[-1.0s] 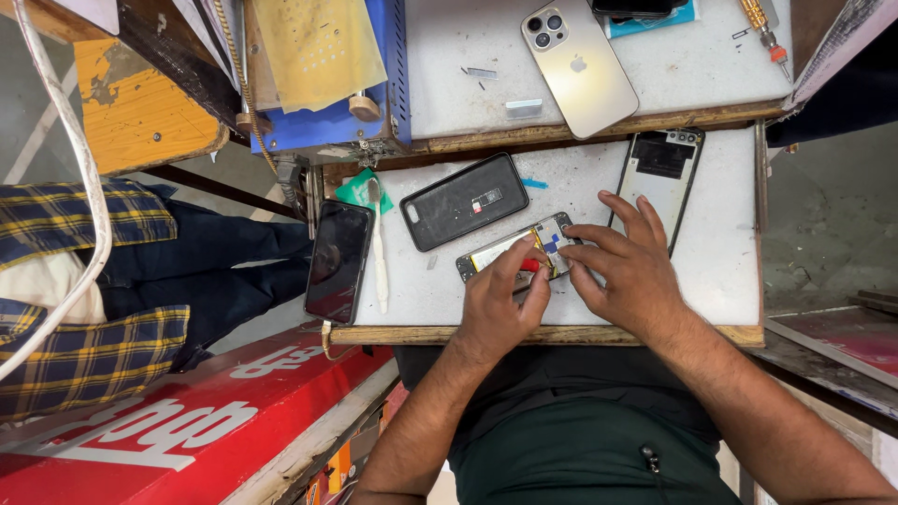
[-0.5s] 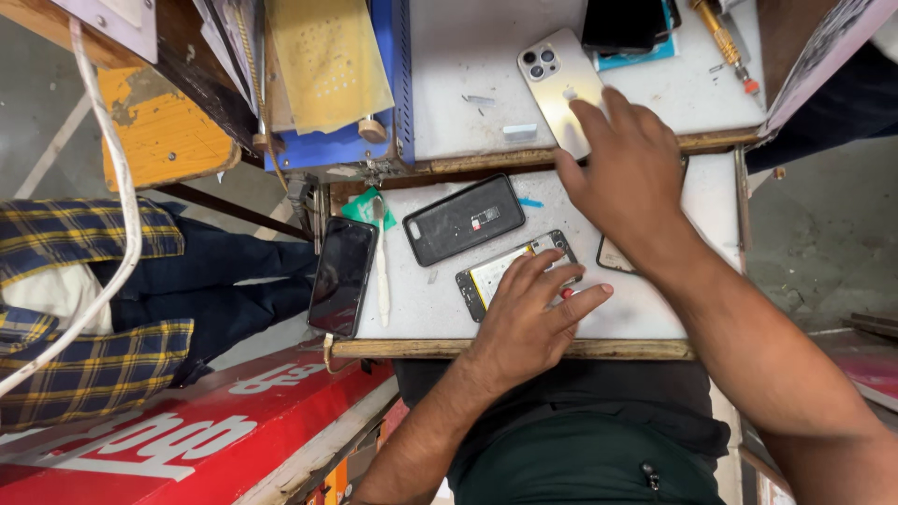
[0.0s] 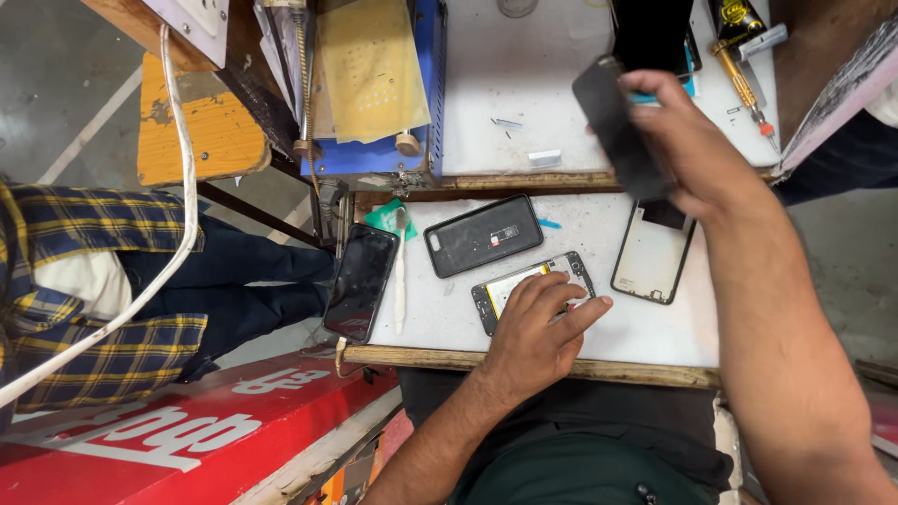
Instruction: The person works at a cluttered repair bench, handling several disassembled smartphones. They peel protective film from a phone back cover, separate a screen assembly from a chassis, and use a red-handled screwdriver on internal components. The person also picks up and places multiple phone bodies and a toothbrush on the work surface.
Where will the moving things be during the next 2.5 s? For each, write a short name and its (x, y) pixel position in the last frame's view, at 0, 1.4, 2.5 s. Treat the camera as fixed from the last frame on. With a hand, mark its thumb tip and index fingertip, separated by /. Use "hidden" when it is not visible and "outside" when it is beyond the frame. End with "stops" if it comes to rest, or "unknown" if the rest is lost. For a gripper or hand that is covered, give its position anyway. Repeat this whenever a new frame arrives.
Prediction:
right hand: (632, 116)/(619, 78) (599, 167)/(592, 102) (641, 268)/(632, 259)

